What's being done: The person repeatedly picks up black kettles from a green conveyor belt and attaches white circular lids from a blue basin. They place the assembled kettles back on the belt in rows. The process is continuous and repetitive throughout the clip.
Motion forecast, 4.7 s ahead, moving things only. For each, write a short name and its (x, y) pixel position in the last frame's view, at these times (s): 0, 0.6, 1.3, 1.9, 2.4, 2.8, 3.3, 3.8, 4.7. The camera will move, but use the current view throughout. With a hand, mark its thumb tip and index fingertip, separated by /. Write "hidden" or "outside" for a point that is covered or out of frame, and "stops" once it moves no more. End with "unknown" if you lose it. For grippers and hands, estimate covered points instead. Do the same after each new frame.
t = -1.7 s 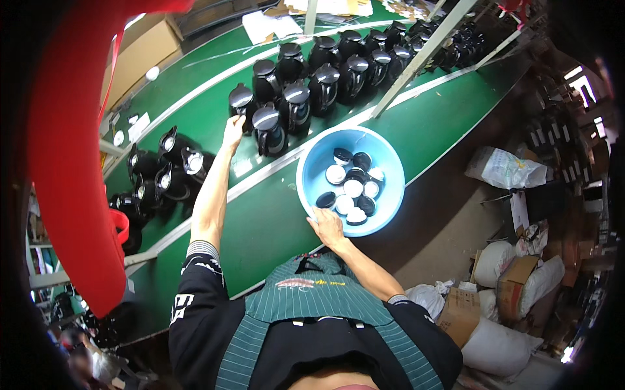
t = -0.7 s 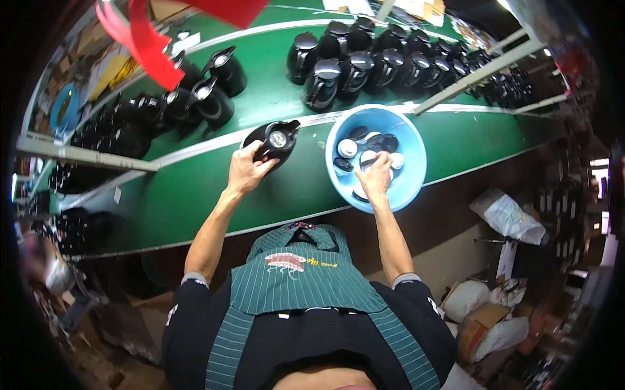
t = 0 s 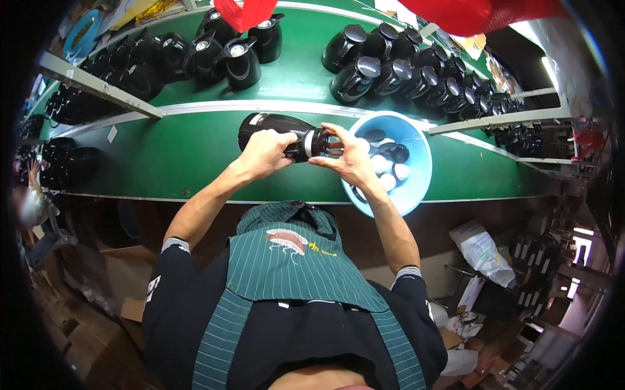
black kettle: (278, 136) (277, 136) (305, 118) (312, 65) (319, 68) stops
black kettle: (241, 63) (241, 63) (241, 63) (241, 63) (268, 59) (305, 104) (289, 114) (280, 130) (279, 119)
black and white round lid: (320, 142) (314, 146) (323, 157) (316, 49) (326, 53) stops
black and white round lid: hidden hidden hidden (345, 176) (366, 162) (313, 122) (306, 144) (312, 141) (312, 133)
left hand: (291, 159)/(291, 146) (289, 159)/(293, 146) (295, 160)/(296, 158) (306, 70)/(297, 78) (234, 73)/(216, 72) (279, 133)/(280, 124) (280, 140)/(287, 134) (280, 146)/(286, 138) (283, 143)/(290, 132)
right hand: (313, 162)/(323, 126) (327, 152)/(329, 166) (336, 150)/(307, 162) (345, 187)/(344, 166) (350, 161)/(368, 154) (298, 141)/(334, 99) (308, 158)/(318, 120) (305, 155)/(324, 126) (320, 139)/(320, 136)

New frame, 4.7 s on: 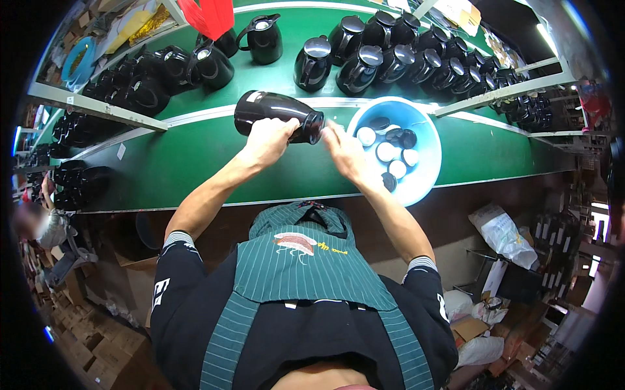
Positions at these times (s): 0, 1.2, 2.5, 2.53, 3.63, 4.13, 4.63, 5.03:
black kettle: (275, 116) (274, 70) stops
black kettle: (264, 39) (264, 39) (256, 104) (257, 108) (311, 93) (328, 79) (306, 1) (305, 14)
black and white round lid: (314, 128) (270, 55) (277, 51) stops
black and white round lid: (365, 136) (363, 138) (299, 121) (297, 127) (336, 140) (354, 124) outside outside
left hand: (287, 140)/(292, 128) (274, 73)/(265, 76) (266, 136)/(264, 126) (265, 140)/(265, 130) (303, 138)/(304, 138) (326, 123)/(327, 122) (306, 12)/(293, 9) (313, 35)/(316, 34)
right hand: (323, 132)/(324, 129) (354, 149)/(359, 131) (300, 142)/(300, 102) (303, 147)/(296, 110) (349, 132)/(319, 149) (363, 113)/(349, 116) (358, 141)/(375, 124) (363, 145)/(371, 132)

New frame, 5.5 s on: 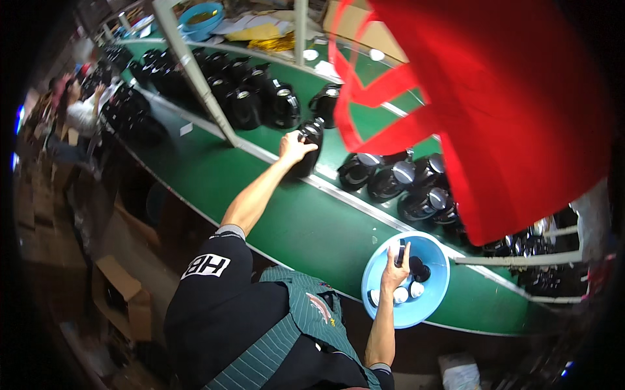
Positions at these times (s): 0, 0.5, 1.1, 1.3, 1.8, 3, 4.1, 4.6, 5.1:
black kettle: (307, 149) (288, 209) (286, 240) (301, 217) (306, 209) (361, 139) stops
black kettle: (326, 104) (326, 104) (326, 104) (326, 104) (326, 104) (333, 106) (314, 202) (317, 208) (294, 223)
black and white round lid: (418, 137) (402, 145) stops
black and white round lid: (399, 255) (325, 213) (318, 250) (334, 241) (335, 236) (374, 125) stops
black and white round lid: hidden hidden hidden hidden hidden (406, 275) (339, 208) (353, 224) (331, 235)
left hand: (316, 149)/(303, 144) (305, 224)/(298, 217) (290, 245)/(298, 232) (309, 238)/(314, 230) (315, 235)/(314, 232) (356, 122)/(349, 120) (306, 219)/(306, 205) (325, 233)/(325, 219) (308, 239)/(319, 223)
right hand: (390, 250)/(407, 243) (317, 226)/(338, 199) (332, 261)/(313, 250) (334, 234)/(332, 249) (324, 242)/(345, 224) (393, 273)/(416, 270) (327, 224)/(346, 217) (335, 232)/(357, 233) (336, 252)/(335, 222)

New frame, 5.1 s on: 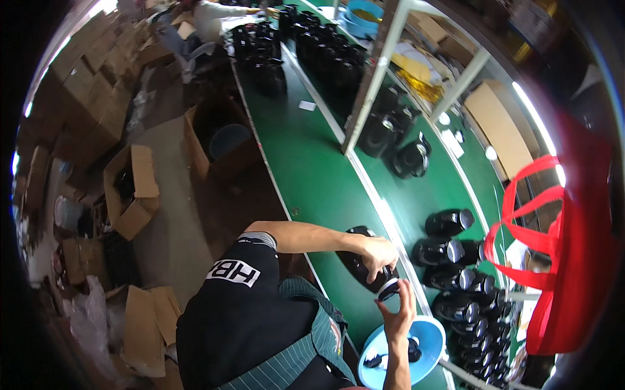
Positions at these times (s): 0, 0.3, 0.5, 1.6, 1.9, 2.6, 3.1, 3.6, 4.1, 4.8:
black kettle: (365, 259) (331, 266) (344, 248) (379, 247) (362, 261) (382, 257) (363, 272) (388, 254) (384, 251) (448, 192)
black and white round lid: (389, 289) (360, 289) (370, 278) (392, 281) (383, 284) (397, 291) (389, 296) (396, 290) (384, 289) (460, 180)
left hand: (367, 280)/(382, 272) (345, 276)/(352, 260) (350, 271)/(362, 261) (363, 270)/(368, 263) (357, 270)/(362, 257) (373, 279)/(380, 272) (362, 283)/(369, 269) (374, 280)/(372, 279) (367, 280)/(366, 278) (454, 198)/(443, 197)
right hand: (380, 303)/(401, 282) (368, 301)/(360, 288) (362, 292)/(382, 267) (370, 289)/(397, 268) (377, 295)/(370, 278) (376, 302)/(404, 279) (381, 309)/(378, 294) (409, 285)/(382, 293) (394, 284)/(378, 282) (362, 347)/(375, 354)

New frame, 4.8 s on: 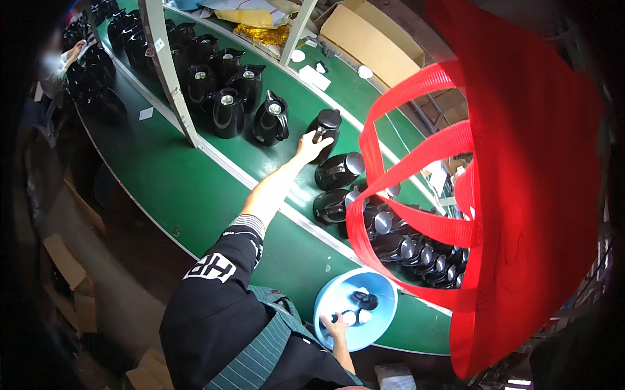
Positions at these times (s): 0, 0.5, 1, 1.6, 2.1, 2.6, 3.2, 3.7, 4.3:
black kettle: (270, 120) (269, 118) (294, 235) (284, 245) (276, 246) (281, 237) (300, 184) (319, 184) (319, 184)
black kettle: (228, 113) (228, 113) (228, 113) (228, 113) (228, 113) (228, 113) (228, 113) (228, 113) (236, 139)
black and white round lid: (329, 119) (340, 132) stops
black and white round lid: (333, 320) (341, 311) (321, 264) (311, 294) (304, 282) (297, 278) (313, 181) (333, 176) (333, 176)
black and white round lid: hidden hidden hidden hidden hidden hidden hidden (335, 298) (328, 272)
left hand: (332, 139)/(319, 142) (281, 120)/(276, 124) (290, 258)/(281, 249) (279, 275)/(277, 270) (275, 271)/(274, 265) (272, 273)/(270, 273) (298, 196)/(291, 189) (293, 169)/(283, 161) (249, 150)/(238, 137)
right hand: (322, 315)/(340, 313) (339, 307)/(352, 310) (327, 252)/(334, 237) (298, 292)/(320, 268) (301, 284)/(313, 273) (314, 265)/(287, 272) (324, 305)/(344, 296) (327, 299)/(338, 286) (327, 271)/(335, 261)

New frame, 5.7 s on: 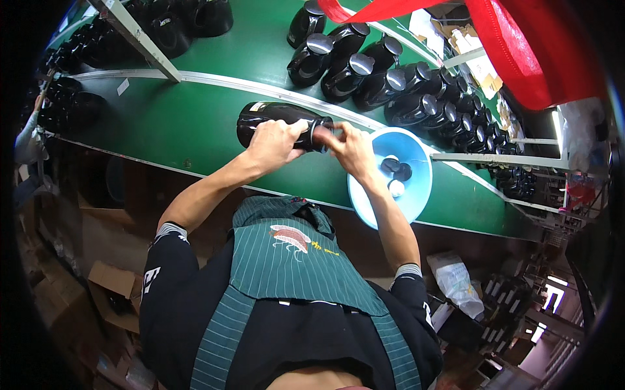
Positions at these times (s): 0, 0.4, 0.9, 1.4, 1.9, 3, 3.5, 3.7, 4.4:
black kettle: (278, 126) (277, 129) (279, 130) (283, 127) (260, 31) (277, 22) stops
black kettle: (212, 17) (212, 17) (212, 17) (212, 17) (212, 17) (237, 83) (265, 125) (250, 128) (221, 140)
black and white round lid: (321, 135) (317, 142) (317, 149) (314, 149) (264, 11) (282, 2) stops
black and white round lid: hidden hidden hidden hidden (389, 166) (325, 83) (260, 56) (260, 56) (254, 76)
left hand: (300, 151)/(299, 131) (297, 157)/(298, 138) (296, 163)/(298, 148) (279, 160)/(281, 148) (271, 36)/(260, 34) (249, 87)/(235, 85) (270, 138)/(257, 132) (256, 141)/(237, 143) (235, 146)/(220, 149)
right hand: (318, 136)/(329, 127) (311, 157)/(324, 126) (307, 164)/(325, 131) (344, 159)/(328, 158) (382, 163)/(402, 156) (361, 109)/(352, 101) (306, 128)/(308, 126) (304, 134)/(308, 128) (251, 86)/(249, 77)

